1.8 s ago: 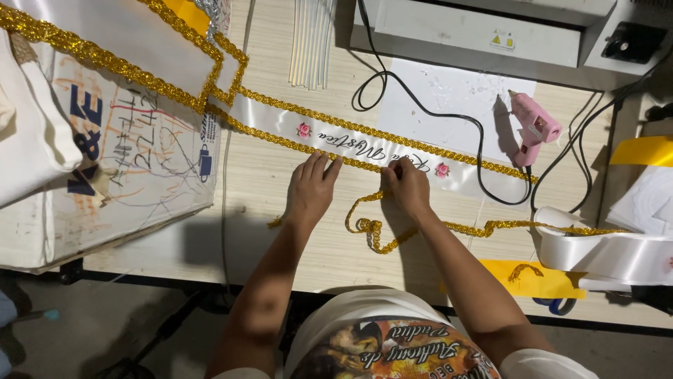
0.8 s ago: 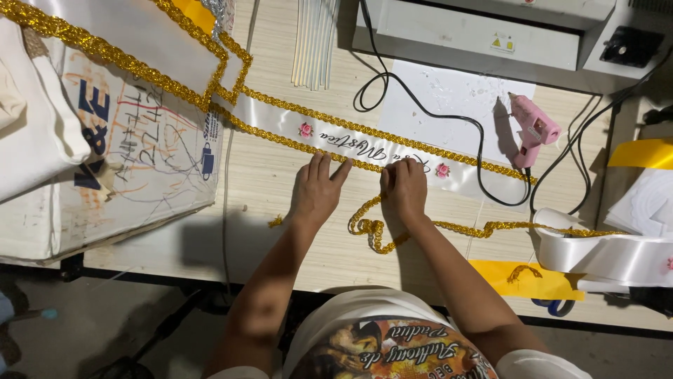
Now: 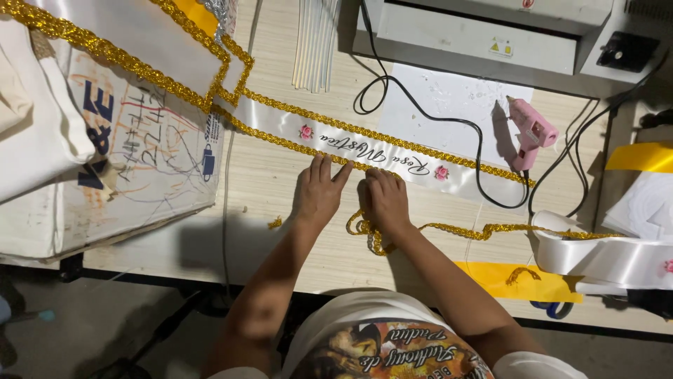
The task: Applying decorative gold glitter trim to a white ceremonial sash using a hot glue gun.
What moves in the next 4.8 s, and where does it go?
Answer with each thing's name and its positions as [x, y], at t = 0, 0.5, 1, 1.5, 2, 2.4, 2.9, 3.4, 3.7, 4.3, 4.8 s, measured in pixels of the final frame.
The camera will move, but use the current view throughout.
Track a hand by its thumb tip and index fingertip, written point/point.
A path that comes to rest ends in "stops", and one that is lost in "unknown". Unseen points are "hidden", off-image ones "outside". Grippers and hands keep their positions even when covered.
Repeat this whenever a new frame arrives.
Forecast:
gold glitter trim strand: [363, 213] [363, 212] [362, 221] [361, 219] [367, 215] [367, 214] [366, 213] [375, 215] [377, 213] [383, 211] [392, 204]
left hand: [332, 181]/[349, 161] [334, 178]/[343, 158] [333, 178]/[340, 159] [332, 178]/[340, 157] [330, 174]/[338, 154] [333, 143]/[329, 138] [341, 140]/[347, 136] [249, 47]/[257, 58] [203, 143]/[228, 146] [364, 164]/[385, 158] [395, 166]/[406, 156]
right hand: [365, 191]/[368, 178] [368, 193]/[370, 176] [359, 185]/[358, 170] [366, 196]/[363, 172] [378, 190]/[377, 173] [380, 189]/[378, 174] [379, 190]/[378, 174] [389, 177]/[385, 169] [399, 167]/[400, 169] [389, 164]/[390, 153] [409, 152]/[415, 153]

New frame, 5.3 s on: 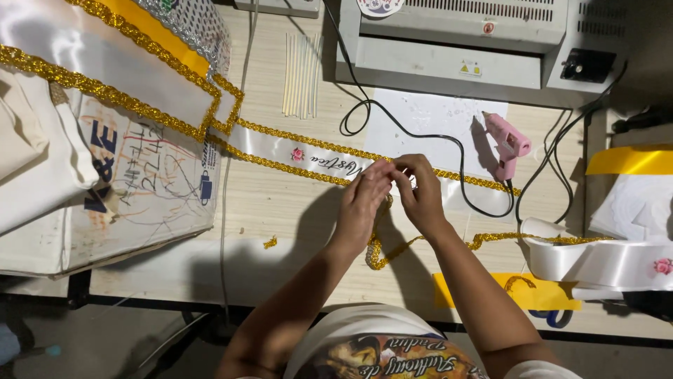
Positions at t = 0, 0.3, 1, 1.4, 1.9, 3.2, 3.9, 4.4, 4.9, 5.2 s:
white Rosa Mystica sash: [361, 166] [361, 166] [361, 166] [361, 166] [359, 169] [361, 165] [359, 162] [360, 153] stops
gold glitter trim strand: [381, 219] [378, 250] [372, 228] [366, 230] [385, 205] [384, 234] [399, 226] [378, 204] [384, 234] [400, 233]
left hand: [368, 171]/[384, 159] [376, 173]/[391, 162] [425, 223]/[427, 211] [317, 189]/[314, 178] [315, 184]/[296, 161] [283, 164]/[275, 146] [251, 135]/[244, 128] [341, 178]/[337, 175] [364, 172]/[361, 172] [362, 167]/[359, 166]
right hand: [394, 171]/[395, 164] [409, 167]/[409, 171] [452, 147]/[442, 169] [392, 197]/[389, 188] [334, 212]/[337, 185] [389, 203]/[398, 201] [406, 201]/[408, 190] [371, 201]/[378, 195] [415, 205]/[420, 194] [406, 197]/[413, 188]

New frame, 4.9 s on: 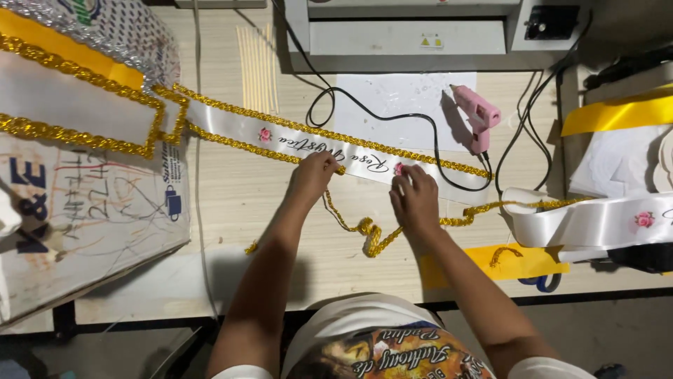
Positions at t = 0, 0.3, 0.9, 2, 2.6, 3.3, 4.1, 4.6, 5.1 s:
white Rosa Mystica sash: [328, 148] [332, 147] [331, 150] [317, 147] stops
gold glitter trim strand: [357, 227] [374, 224] [372, 220] [360, 221] stops
pink hot glue gun: [477, 113] [477, 113] [481, 110] [393, 144] [371, 150] [355, 149] [351, 150] [360, 152] [370, 156]
left hand: [335, 165]/[333, 165] [333, 160]/[330, 159] [341, 169]/[337, 163] [336, 168]/[333, 163] [321, 160]/[319, 159] stops
right hand: [390, 192]/[393, 180] [382, 184]/[387, 175] [481, 128]/[492, 118] [401, 153]/[397, 146] [377, 160]/[376, 154] [360, 160]/[365, 154] [358, 161]/[367, 152] [366, 164]/[375, 159] [378, 166]/[386, 163]

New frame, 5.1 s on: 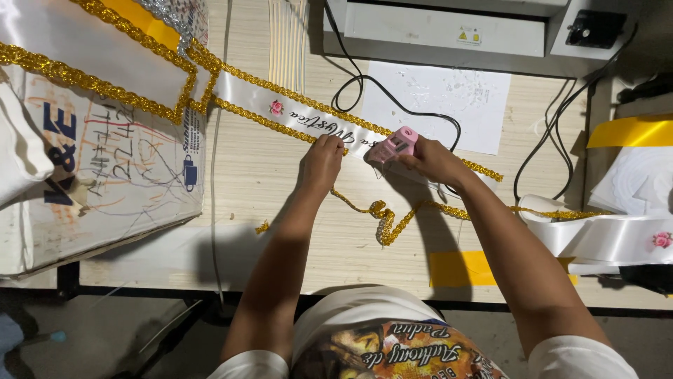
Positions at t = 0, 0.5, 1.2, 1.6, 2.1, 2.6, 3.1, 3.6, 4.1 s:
gold glitter trim strand: [376, 208] [377, 208] [377, 208] [377, 208] [377, 209] [378, 208] [380, 204] [364, 198] [399, 191]
pink hot glue gun: [393, 146] [405, 149] [425, 156] [428, 160] [434, 167] [529, 118] [524, 108] stops
left hand: [341, 147]/[340, 145] [342, 147]/[341, 144] [342, 147]/[341, 145] [342, 148]/[341, 145] [344, 148]/[342, 145] [345, 150]/[343, 143] [351, 153]/[345, 149] [348, 163]/[350, 150] [344, 170]/[352, 152]
right hand: [398, 158]/[407, 156] [410, 161]/[415, 158] [427, 169]/[432, 162] [430, 173]/[437, 168] [434, 181]/[443, 175] [512, 133]/[523, 119] [492, 149]/[496, 147] [359, 172]/[358, 175] [402, 187]/[404, 189]

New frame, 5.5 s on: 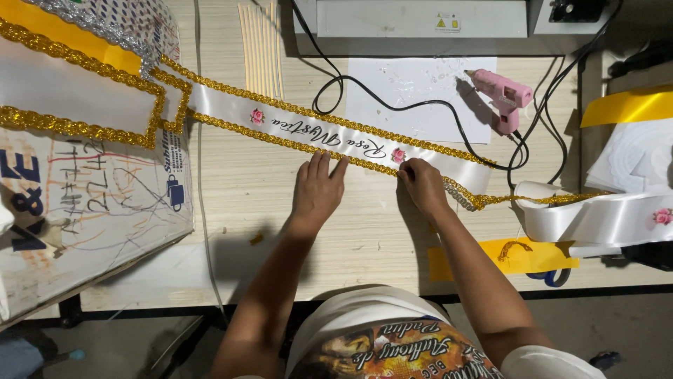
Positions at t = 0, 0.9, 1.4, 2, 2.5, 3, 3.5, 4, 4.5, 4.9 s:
gold glitter trim strand: [393, 172] [389, 171] [395, 174] [400, 179] [405, 180] [406, 178] [404, 178] [401, 180] [403, 177] [406, 178]
left hand: [340, 175]/[343, 156] [347, 179]/[346, 157] [347, 180]/[345, 157] [346, 182]/[347, 159] [347, 180]/[347, 158] [347, 180]/[347, 158] [346, 180]/[346, 158] [333, 175]/[332, 159] [327, 176]/[329, 161] [330, 170]/[323, 156]
right hand: [400, 173]/[404, 170] [399, 170]/[401, 166] [409, 176]/[410, 173] [352, 184]/[353, 164] [368, 189]/[368, 171] [387, 189]/[388, 174] [379, 186]/[382, 169] [353, 186]/[353, 170] [356, 188]/[359, 171] [386, 191]/[387, 171]

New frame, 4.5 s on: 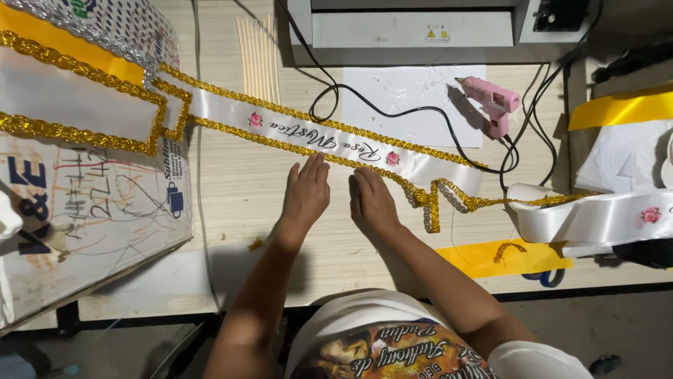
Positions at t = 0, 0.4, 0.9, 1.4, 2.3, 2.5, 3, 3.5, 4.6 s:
gold glitter trim strand: [397, 179] [401, 180] [411, 186] [411, 186] [422, 193] [423, 197] [430, 194] [422, 192] [445, 189]
left hand: [324, 180]/[326, 165] [326, 174]/[320, 160] [233, 143]/[240, 144] [347, 192]/[337, 186] [367, 190]/[375, 178] [364, 188]/[374, 176] [366, 186]/[373, 174] [366, 188]/[373, 174] [399, 190]/[404, 178]
right hand: [353, 190]/[355, 173] [381, 193]/[382, 173] [388, 186]/[384, 173] [380, 186]/[378, 173] [453, 189]/[454, 173] [471, 194]/[469, 185] [585, 226]/[594, 232] [440, 200]/[435, 188] [515, 210]/[513, 211]

